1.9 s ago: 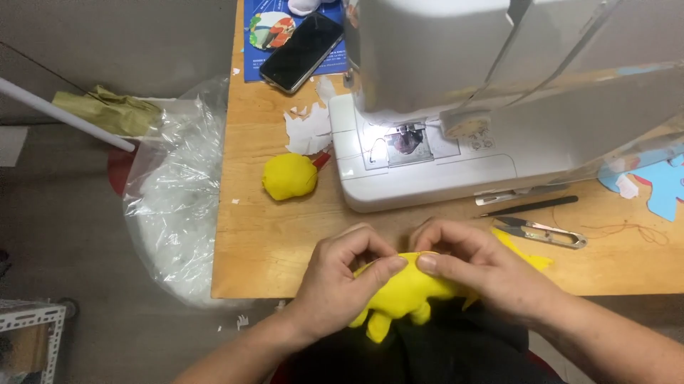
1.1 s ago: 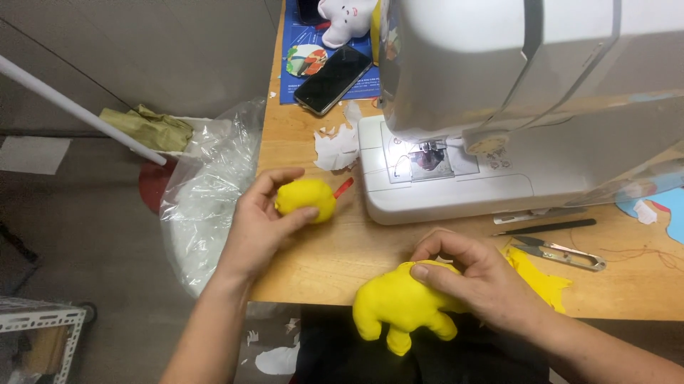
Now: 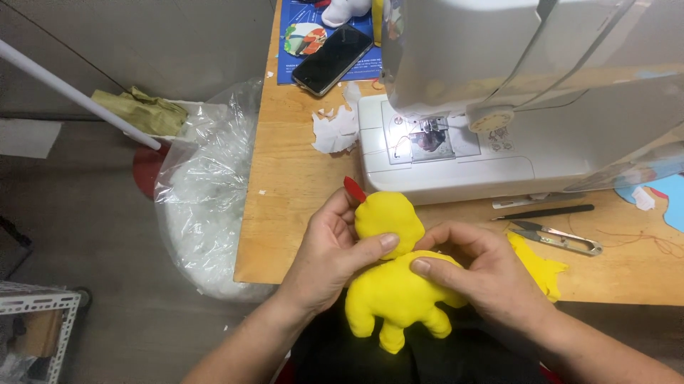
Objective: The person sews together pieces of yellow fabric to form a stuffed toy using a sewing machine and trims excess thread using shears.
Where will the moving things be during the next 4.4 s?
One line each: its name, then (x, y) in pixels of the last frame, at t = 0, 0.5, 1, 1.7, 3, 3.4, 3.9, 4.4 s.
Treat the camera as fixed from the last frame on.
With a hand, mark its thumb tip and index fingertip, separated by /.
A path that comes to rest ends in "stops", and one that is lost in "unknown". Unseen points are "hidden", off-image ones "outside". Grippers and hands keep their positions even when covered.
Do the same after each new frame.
yellow stuffed toy body with legs: (402, 293) (407, 298) (410, 296) (411, 291) (421, 266) (418, 291) (415, 281) (414, 263)
yellow stuffed toy head with red ribbon: (388, 224) (395, 225) (405, 228) (412, 221) (410, 204) (434, 257) (400, 208) (341, 205)
left hand: (394, 240)/(386, 197) (402, 240)/(395, 193) (411, 245)/(408, 202) (399, 217)/(385, 206) (410, 236)/(364, 157) (419, 257)/(414, 240) (401, 237)/(392, 207) (342, 232)/(323, 205)
right hand: (417, 265)/(413, 256) (423, 266)/(405, 244) (425, 260)/(412, 252) (428, 263)/(454, 228) (443, 254)/(458, 226) (446, 257)/(456, 234) (440, 243)/(443, 227) (445, 244)/(457, 232)

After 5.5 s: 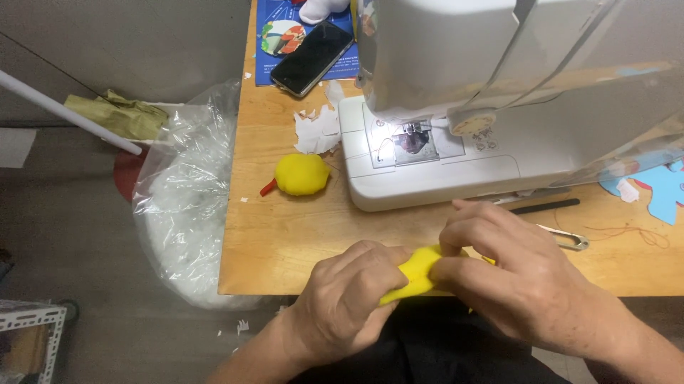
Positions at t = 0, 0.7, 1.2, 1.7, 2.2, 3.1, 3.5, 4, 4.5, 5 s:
yellow stuffed toy body with legs: (417, 273) (437, 289) (434, 288) (440, 283) (434, 268) (423, 273) (419, 259) (423, 238) (425, 251) (426, 271)
left hand: (399, 284)/(401, 279) (445, 301)/(442, 314) (424, 283)/(443, 303) (412, 284)/(423, 287) (408, 278)/(420, 265) (427, 306)/(410, 258) (416, 283)/(408, 235) (410, 260)/(405, 254) (424, 280)/(406, 277) (418, 302)/(398, 323)
right hand: (448, 275)/(438, 272) (475, 315)/(469, 303) (448, 282)/(450, 272) (454, 258)/(442, 257) (451, 285)/(461, 262) (443, 285)/(444, 260) (444, 273)/(444, 248) (437, 275)/(433, 270) (433, 280)/(434, 288) (434, 308)/(450, 316)

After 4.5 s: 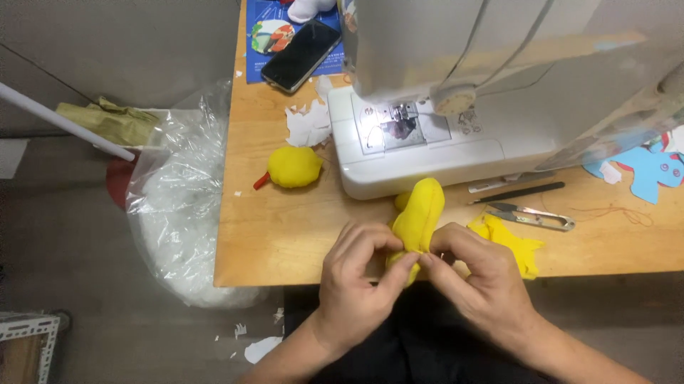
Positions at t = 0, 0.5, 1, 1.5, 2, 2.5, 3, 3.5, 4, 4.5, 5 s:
yellow stuffed toy body with legs: (416, 227) (416, 244) (403, 238) (401, 232) (398, 238) (398, 236) (346, 270) (314, 256) (353, 268) (402, 250) (413, 248)
yellow stuffed toy head with red ribbon: (294, 166) (294, 166) (294, 166) (294, 166) (294, 166) (294, 166) (294, 166) (335, 181) (402, 205) (444, 232) (446, 220)
left hand: (414, 253)/(398, 251) (410, 274)/(390, 294) (407, 269)/(391, 295) (402, 256)/(390, 278) (399, 262)/(380, 283) (400, 252)/(391, 268) (337, 277)/(353, 257) (314, 276)/(307, 258) (351, 282)/(352, 249) (392, 257)/(409, 227) (401, 249)/(414, 223)
right hand: (424, 256)/(426, 264) (426, 280)/(442, 288) (421, 267)/(432, 271) (417, 251)/(427, 262) (411, 254)/(426, 258) (417, 237)/(430, 245) (360, 255)/(362, 256) (276, 164)/(272, 166) (402, 217)/(379, 172) (455, 236)/(430, 242) (443, 228)/(425, 221)

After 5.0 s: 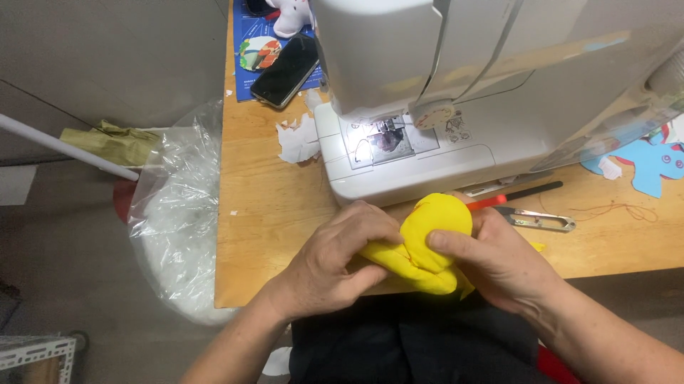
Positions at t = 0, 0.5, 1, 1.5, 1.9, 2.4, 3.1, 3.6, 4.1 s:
yellow stuffed toy body with legs: (400, 263) (399, 268) (399, 280) (406, 286) (409, 286) (420, 299) (421, 295) (416, 291) (414, 301)
yellow stuffed toy head with red ribbon: (436, 229) (421, 232) (406, 246) (407, 255) (412, 250) (420, 254) (416, 248) (418, 243) (413, 249)
left hand: (389, 263)/(398, 238) (381, 261)/(398, 233) (388, 269)/(381, 255) (410, 281)/(388, 272) (417, 267)/(394, 263) (417, 269)/(415, 257) (413, 268)/(412, 266) (420, 267)/(412, 257) (399, 268)/(397, 264)
right hand: (430, 240)/(413, 232) (427, 239)/(451, 204) (429, 268)/(411, 252) (428, 270)/(418, 264) (436, 266)/(428, 263) (443, 272)/(429, 275) (436, 273)/(434, 268) stops

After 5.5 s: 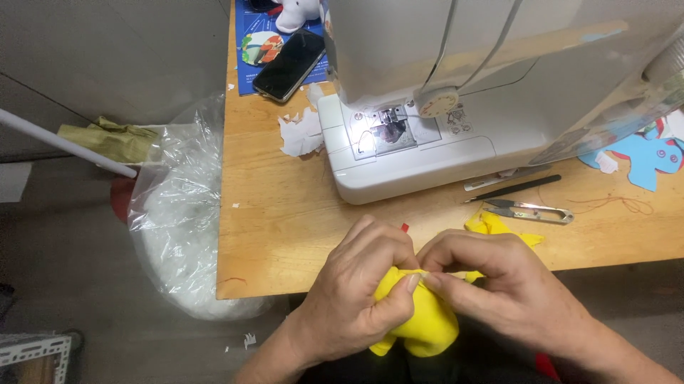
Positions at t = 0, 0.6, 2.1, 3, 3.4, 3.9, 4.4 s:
yellow stuffed toy body with legs: (421, 315) (423, 334) (427, 308) (432, 310) (421, 318) (426, 316) (426, 298)
yellow stuffed toy head with red ribbon: (407, 268) (403, 282) (396, 266) (407, 265) (406, 271) (409, 266) (411, 261)
left hand: (415, 276)/(407, 273) (410, 302)/(411, 294) (411, 307)/(412, 300) (441, 315)/(407, 301) (420, 280)/(406, 300) (418, 304)/(403, 311) (434, 320)/(411, 283)
right hand: (427, 277)/(432, 290) (429, 299)/(435, 310) (433, 283)/(431, 297) (433, 283)/(433, 301) (420, 281)/(428, 298) (421, 289)/(428, 309) (443, 272)/(436, 288)

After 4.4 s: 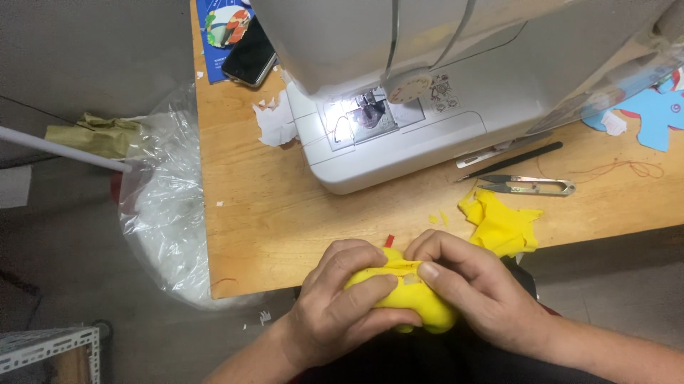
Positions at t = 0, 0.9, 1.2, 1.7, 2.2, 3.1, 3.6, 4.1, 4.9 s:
yellow stuffed toy body with legs: (408, 297) (400, 306) (407, 310) (401, 317) (356, 287) (319, 192) (318, 174) (331, 157) (345, 157)
yellow stuffed toy head with red ribbon: (391, 258) (391, 275) hidden hidden hidden hidden hidden hidden hidden
left hand: (417, 319)/(389, 285) (402, 299)/(400, 270) (395, 279)/(392, 283) (392, 285)/(386, 290) (345, 245)/(326, 253) (323, 126)/(306, 138) (321, 111)/(308, 116) (351, 101)/(351, 99) (360, 101)/(349, 76)
right hand: (425, 268)/(420, 283) (417, 285)/(418, 288) (418, 273)/(421, 289) (410, 293)/(412, 291) (368, 241)/(373, 247) (352, 145)/(363, 148) (360, 127)/(381, 135) (375, 117)/(390, 123) (383, 115)/(405, 133)

